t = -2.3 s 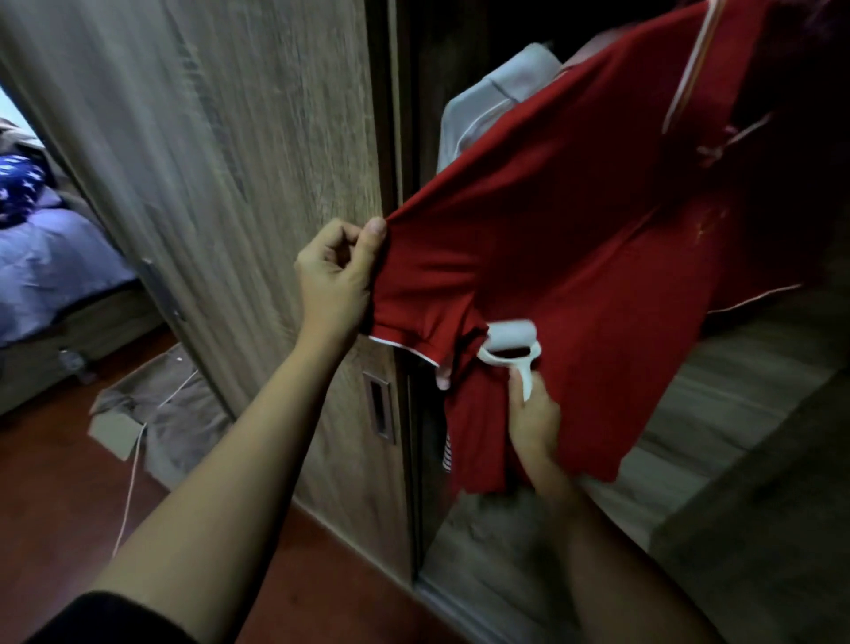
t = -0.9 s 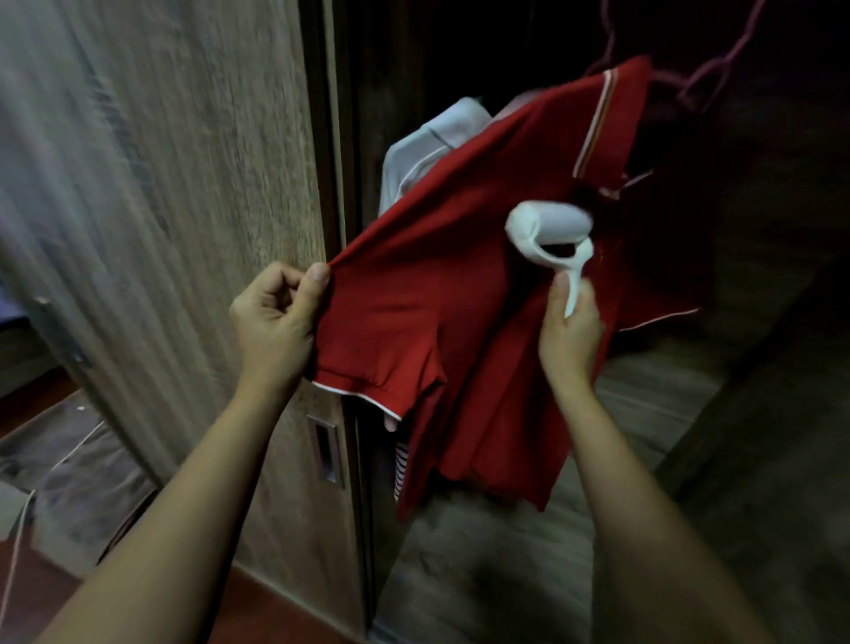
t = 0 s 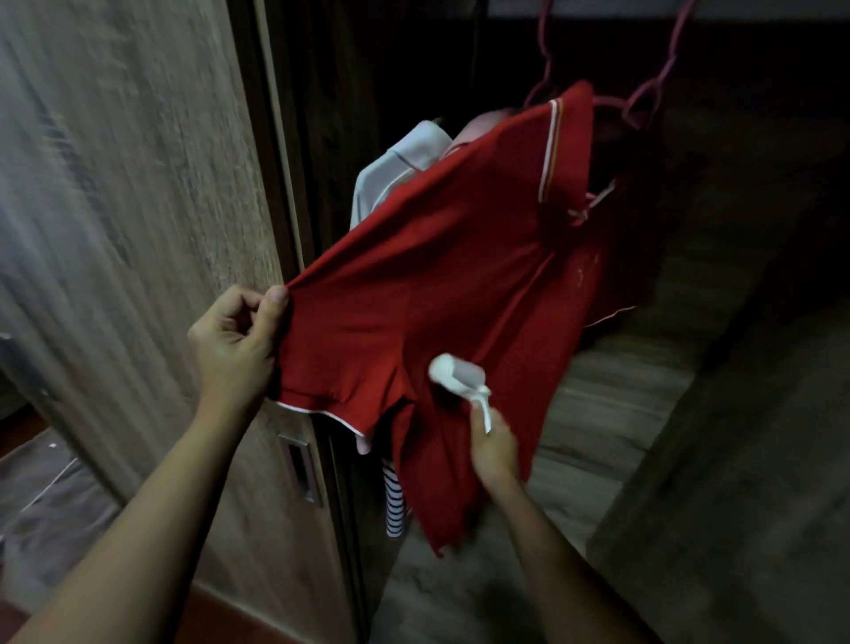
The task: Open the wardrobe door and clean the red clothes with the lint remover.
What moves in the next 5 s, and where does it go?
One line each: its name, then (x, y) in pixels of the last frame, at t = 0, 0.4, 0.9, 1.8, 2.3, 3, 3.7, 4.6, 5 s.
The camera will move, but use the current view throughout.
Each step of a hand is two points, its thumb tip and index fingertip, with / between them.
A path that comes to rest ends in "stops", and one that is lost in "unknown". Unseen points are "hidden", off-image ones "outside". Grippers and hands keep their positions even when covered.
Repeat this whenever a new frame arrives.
white lint roller: (460, 378) (543, 302) (627, 234) (529, 336) (540, 304) (450, 430) (429, 322) (500, 244) (359, 344)
red polo shirt with white trim: (478, 299) (480, 300) (479, 301) (481, 290) (486, 283) (492, 288) (480, 298) (466, 303) (488, 307)
right hand: (489, 392)/(484, 407) (544, 341)/(525, 361) (634, 260)/(607, 284) (536, 364)/(532, 377) (555, 325)/(546, 336) (466, 441)/(462, 451) (443, 355)/(434, 379) (498, 278)/(483, 304) (400, 365)/(389, 380)

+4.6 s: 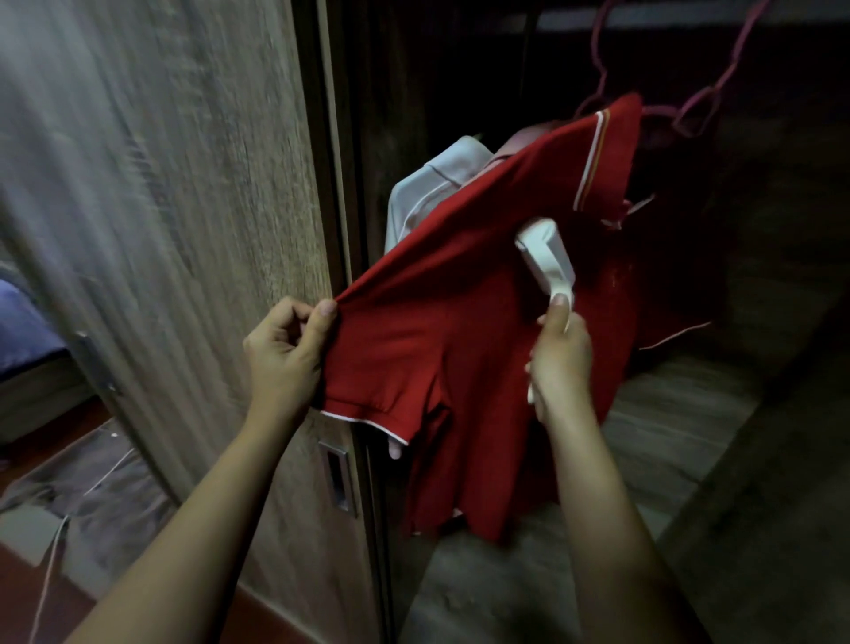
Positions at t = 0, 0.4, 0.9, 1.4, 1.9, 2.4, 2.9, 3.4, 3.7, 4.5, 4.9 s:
white lint roller: (547, 259) (400, 356) (414, 401) (448, 437) (496, 400) (476, 492) (575, 437) (712, 478) (847, 611) hidden hidden
red polo shirt with white trim: (511, 319) (534, 323) (530, 326) (527, 322) (539, 309) (530, 302) (588, 355) (663, 380) (659, 413) (691, 491) (691, 491)
left hand: (325, 298)/(319, 335) (324, 299)/(316, 335) (323, 299)/(312, 338) (322, 297)/(322, 330) (323, 301)/(312, 339) (322, 302)/(322, 336) (428, 418)/(413, 433) (564, 491)/(539, 471) (590, 562)/(539, 480) unknown
right hand: (545, 293)/(526, 319) (440, 379)/(428, 394) (432, 435)/(426, 444) (514, 434)/(509, 440) (507, 433)/(504, 440) (479, 483)/(495, 479) (589, 484)/(592, 495) (743, 546)/(732, 554) outside unknown

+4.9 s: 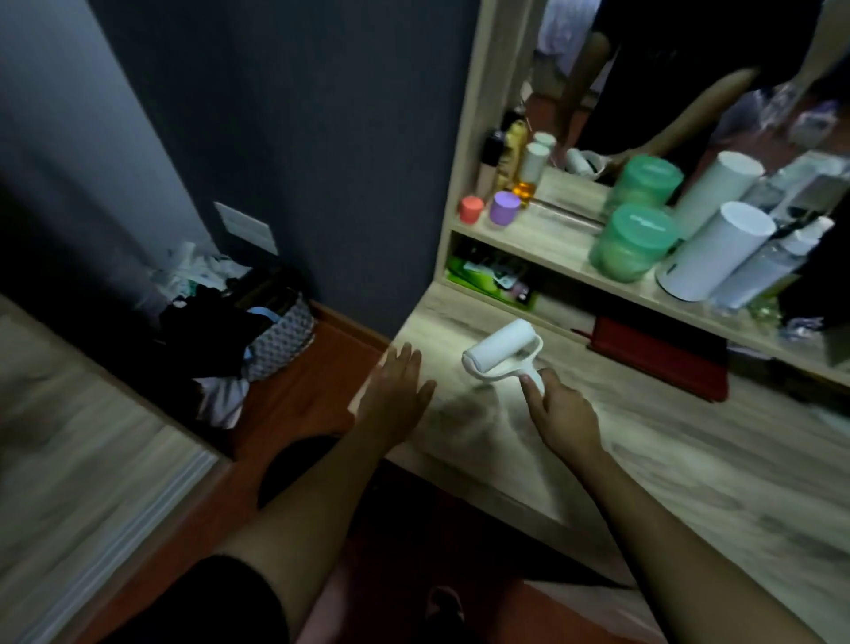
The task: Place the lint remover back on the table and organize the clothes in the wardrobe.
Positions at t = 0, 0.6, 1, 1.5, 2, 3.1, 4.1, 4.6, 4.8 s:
white lint roller: (505, 353) (526, 356) (530, 353) hidden hidden hidden hidden hidden hidden
left hand: (434, 374)/(413, 358) (471, 371)/(453, 344) (468, 365)/(449, 335) (152, 112)/(118, 41) unknown
right hand: (524, 373)/(536, 375) (551, 373)/(556, 370) (542, 370)/(555, 357) (202, 68)/(201, 47) unknown

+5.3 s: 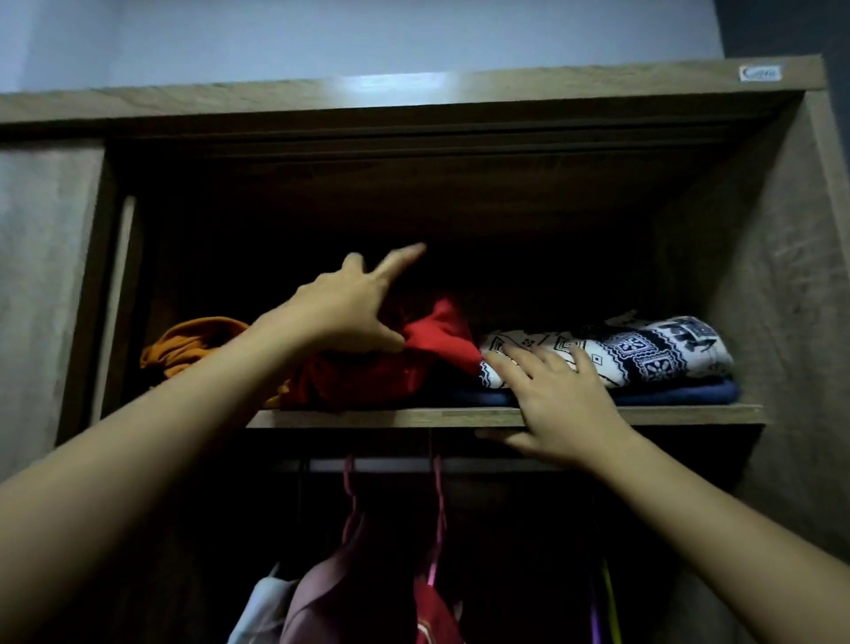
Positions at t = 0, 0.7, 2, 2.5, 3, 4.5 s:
red polo shirt with yellow trim: (385, 359) (375, 328) outside outside hidden hidden
left hand: (401, 347)/(431, 266) (384, 290)/(386, 266) outside unknown
right hand: (477, 433)/(482, 341) (490, 428)/(485, 342) outside outside outside outside

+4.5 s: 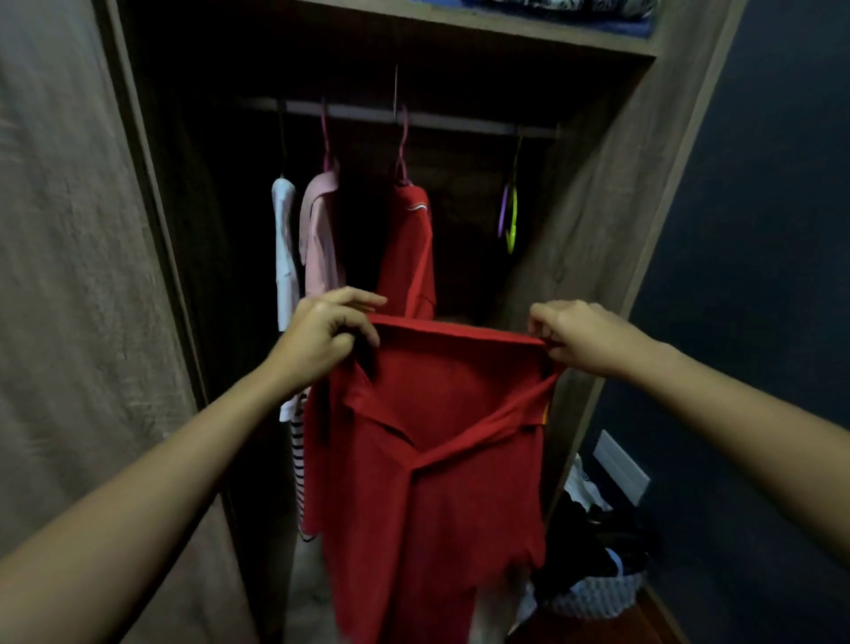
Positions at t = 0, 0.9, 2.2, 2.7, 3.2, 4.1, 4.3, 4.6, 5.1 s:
red polo shirt with yellow trim: (438, 478) (473, 438) (588, 377) (586, 386) (544, 369) (541, 412) (529, 446) (504, 468) (470, 444)
purple plastic hanger: (503, 212) (503, 212) hidden (467, 234) (443, 287) (468, 251) (491, 327) (489, 331) (481, 302)
left hand: (337, 342)/(379, 344) (375, 302)/(398, 289) (502, 170)/(487, 180) (447, 250)/(441, 250) (394, 300)/(379, 307) (452, 431)/(458, 390) (369, 416)/(387, 383) (426, 374)/(434, 361) (384, 318)/(382, 311)
right hand: (549, 347)/(537, 334) (601, 283)/(555, 295) (600, 244)/(610, 244) (602, 242)/(606, 242) (596, 244)/(561, 207) (512, 242)/(524, 240) (531, 304)/(534, 303) (517, 322)/(516, 317) (531, 295)/(518, 285)

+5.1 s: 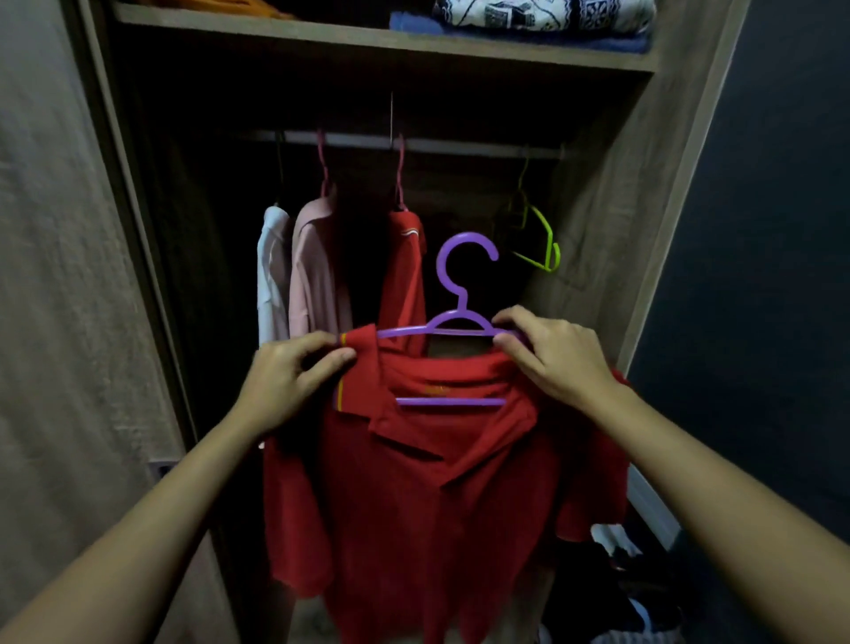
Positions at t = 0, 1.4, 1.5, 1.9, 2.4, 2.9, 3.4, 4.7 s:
red polo shirt with white trim: (404, 285) (404, 285) (404, 285) (404, 285) (394, 311) (378, 302) (389, 306) (396, 232)
red polo shirt with yellow trim: (438, 491) (409, 492) (451, 489) (481, 415) (477, 350) (454, 323) (452, 320) (454, 235)
purple plastic hanger: (460, 335) (470, 248) (481, 244) (484, 236) (468, 187) (450, 168) (446, 167) hidden
orange garment: (212, 7) (212, 7) (212, 7) (212, 7) (212, 7) (212, 7) (212, 7) outside
left hand: (349, 352)/(351, 343) (436, 356)/(443, 356) (420, 334)/(430, 358) (424, 256)/(421, 235) (411, 233)/(380, 211) (396, 235)/(370, 208) (396, 233)/(369, 209) outside/(240, 17)
right hand: (509, 328)/(503, 316) (439, 286)/(448, 285) (438, 283)/(455, 283) (472, 292)/(479, 272) (464, 234)/(468, 211) (439, 209)/(427, 199) (440, 228)/(451, 205) (402, 86)/(420, 34)

